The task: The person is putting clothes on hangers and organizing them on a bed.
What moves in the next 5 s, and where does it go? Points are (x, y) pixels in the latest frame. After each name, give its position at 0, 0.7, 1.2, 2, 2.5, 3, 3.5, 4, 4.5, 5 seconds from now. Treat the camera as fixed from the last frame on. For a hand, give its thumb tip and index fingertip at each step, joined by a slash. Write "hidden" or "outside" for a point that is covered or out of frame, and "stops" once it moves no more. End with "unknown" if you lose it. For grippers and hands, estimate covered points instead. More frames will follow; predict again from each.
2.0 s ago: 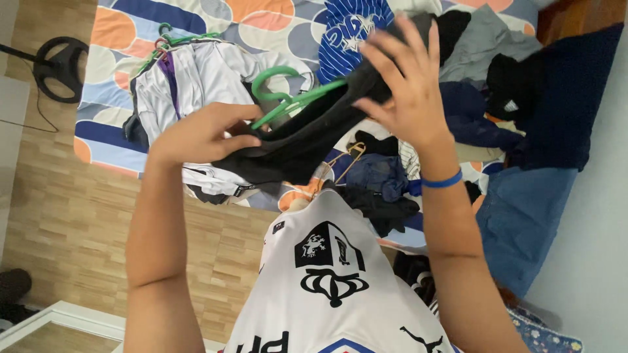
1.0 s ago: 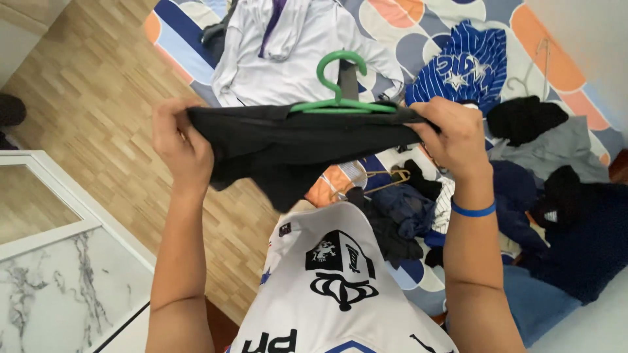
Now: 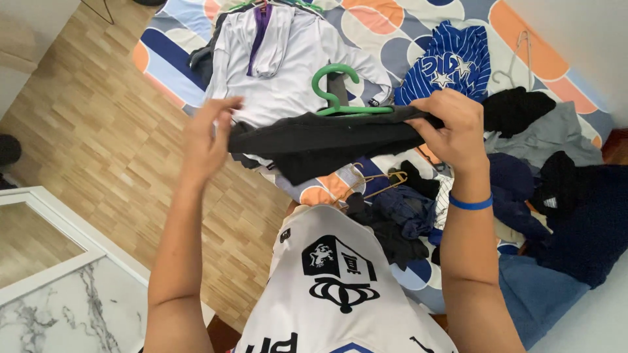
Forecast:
black T-shirt: (329, 142) (279, 131) (267, 81) (264, 86) (268, 74) (292, 62) stops
green plastic hanger: (341, 104) (272, 55) outside (249, 3) outside stops
dark navy garment: (515, 194) (515, 194) (515, 194) (515, 194) (515, 194) (515, 194) (515, 194) (515, 194) (515, 194) (548, 203)
left hand: (236, 116)/(241, 103) (214, 92)/(192, 82) (196, 15)/(191, 9) (204, 22)/(199, 15) (249, 63)/(244, 42) (333, 104)/(336, 73) (415, 172)/(433, 144) (428, 194)/(450, 168) (440, 197)/(463, 176) (459, 191)/(478, 170)
right hand: (407, 122)/(417, 109) (332, 64)/(342, 49) outside (274, 12)/outside (267, 53)/(276, 26) (352, 121)/(375, 104) (445, 194)/(477, 187) (455, 221)/(483, 217) (461, 232)/(482, 229) (492, 176)/(518, 165)

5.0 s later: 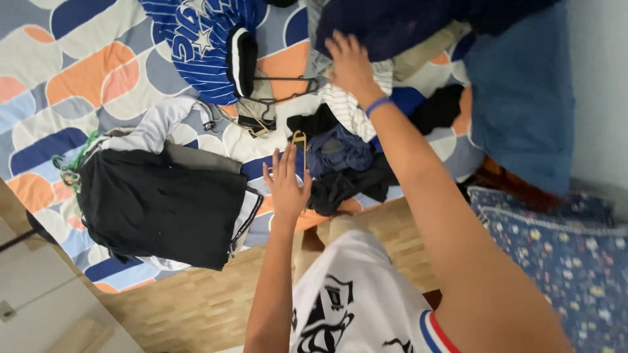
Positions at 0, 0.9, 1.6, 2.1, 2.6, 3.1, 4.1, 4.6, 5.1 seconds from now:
gray T-shirt: (316, 44) (316, 44) (334, 32) (298, 115) (311, 165) (270, 230) (288, 215) (299, 204) (234, 188)
black plastic hanger: (277, 90) (277, 90) (277, 90) (277, 90) (277, 90) (277, 90) (277, 90) (277, 90) (291, 100)
dark navy garment: (388, 24) (432, 60) stops
left hand: (306, 171)/(292, 146) (296, 160)/(286, 144) (303, 162)/(287, 148) (290, 135)/(270, 121) (224, 197)/(215, 191) (284, 228)/(282, 227) (226, 248)/(219, 242) (233, 224)/(225, 226) (200, 201)/(190, 204)
right hand: (330, 76)/(328, 43) (359, 72)/(360, 52) (326, 52)/(328, 54) (319, 114)/(311, 103) (461, 91)/(455, 97) (283, 223)/(269, 208) (352, 173)/(342, 166) (338, 185)/(351, 177) (303, 115)/(300, 106)

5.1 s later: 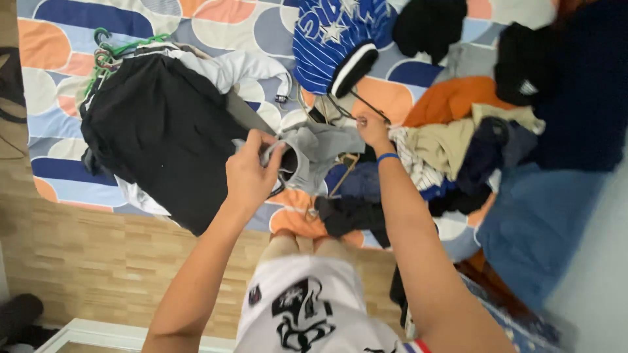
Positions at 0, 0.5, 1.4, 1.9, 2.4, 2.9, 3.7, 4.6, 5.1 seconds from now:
gray T-shirt: (314, 152) (307, 139) (286, 218) (275, 221) (280, 223) (255, 279) (287, 176) (267, 213) (261, 233)
black plastic hanger: (355, 108) (351, 113) (403, 192) (388, 153) (371, 178) (391, 158) (384, 158) (389, 163) (320, 193)
left hand: (281, 145)/(270, 142) (285, 127)/(272, 125) (281, 174)/(261, 166) (306, 176)/(279, 169) (286, 166)/(266, 161) (279, 243)/(236, 232) (243, 143)/(216, 142) (219, 216)/(201, 224) (245, 206)/(210, 204)
right hand: (358, 126)/(358, 117) (356, 139)/(360, 131) (468, 230)/(483, 222) (429, 186)/(448, 181) (412, 214)/(430, 213) (411, 188)/(413, 184) (410, 196)/(412, 194) (413, 196)/(411, 196) (362, 214)/(388, 196)

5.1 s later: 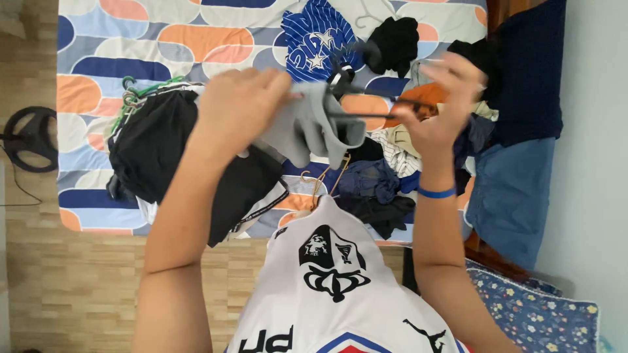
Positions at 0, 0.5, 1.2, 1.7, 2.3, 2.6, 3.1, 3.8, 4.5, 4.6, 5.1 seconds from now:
gray T-shirt: (309, 123) (281, 114) (321, 125) (324, 129) (339, 120) (342, 127) (333, 138) (194, 219) (110, 184) (121, 181) (121, 171)
black plastic hanger: (348, 98) (283, 64) (341, 89) (349, 87) (360, 72) (370, 80) (330, 98) (172, 185) (80, 135) (93, 134) (106, 132)
left hand: (299, 98)/(276, 91) (242, 76)/(233, 65) (307, 104)/(301, 93) (306, 106)/(292, 90) (282, 99)/(274, 84) (295, 109)/(286, 97) (263, 133)/(258, 124) (144, 246)/(117, 241) (83, 212)/(81, 214) (88, 206)/(85, 213) (88, 193)/(87, 197)
right hand: (380, 108)/(397, 89) (355, 123)/(364, 119) (367, 105)/(385, 59) (374, 103)/(400, 97) (389, 89)/(414, 80) (393, 98)/(415, 88) (405, 98)/(409, 87) (252, 131)/(250, 122) (125, 122)/(137, 119) (134, 121)/(145, 118) (143, 119)/(151, 114)

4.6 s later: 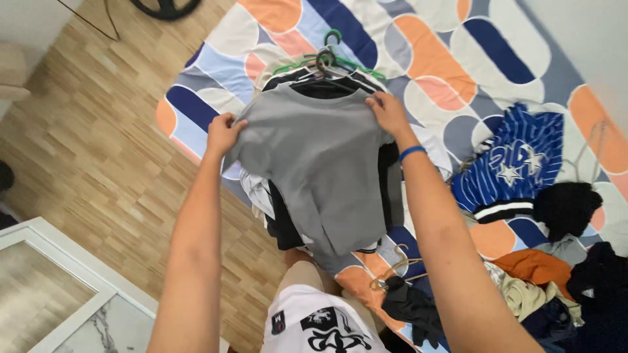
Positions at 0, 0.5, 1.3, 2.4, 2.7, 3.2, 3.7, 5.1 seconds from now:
gray T-shirt: (319, 167) (319, 158) (320, 138) (320, 147) (319, 148) (319, 148) (369, 144) (369, 144)
black plastic hanger: (324, 80) (320, 70) (323, 59) (323, 58) (319, 58) (379, 64) stops
left hand: (249, 127)/(237, 127) (247, 100)/(241, 99) (238, 102)/(235, 107) (270, 74)/(264, 73) (267, 76)/(261, 75) (297, 159)/(295, 139) (411, 246)/(428, 224) (518, 279)/(537, 264)
right hand: (366, 101)/(374, 102) (357, 82)/(365, 81) (388, 95)/(392, 97) (357, 84)/(360, 79) (351, 65)/(355, 56) (345, 170)/(357, 152) (434, 268)/(456, 264) (529, 259)/(544, 254)

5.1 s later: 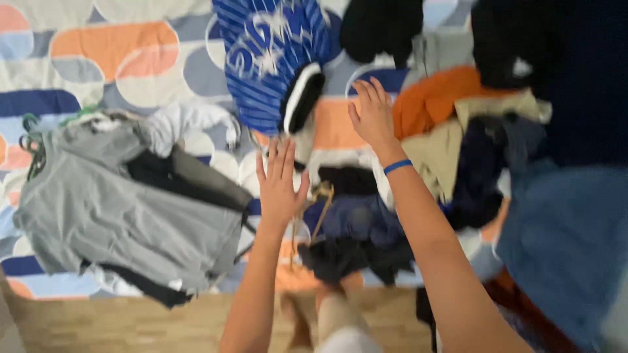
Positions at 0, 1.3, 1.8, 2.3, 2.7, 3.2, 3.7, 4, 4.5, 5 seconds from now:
white plastic hanger: hidden (306, 13) (326, 39) (328, 217) (324, 267) (316, 271) (315, 277) (317, 271) (324, 251) (336, 221)
left hand: (306, 172)/(291, 142) (284, 154)/(281, 130) (294, 170)/(294, 147) (324, 228)/(323, 214) (307, 264)/(309, 259) (305, 271)/(303, 266) (306, 276)/(306, 271) (303, 273)/(305, 269) (300, 255)/(302, 250) (303, 234)/(306, 229)
right hand: (352, 104)/(357, 82) (316, 21)/(320, 18) (344, 79)/(344, 71) (347, 221)/(340, 213) (340, 271)/(337, 265) (334, 277)/(329, 269) (336, 280)/(332, 271) (350, 275)/(351, 268) (403, 249)/(403, 246) (407, 196)/(406, 190)

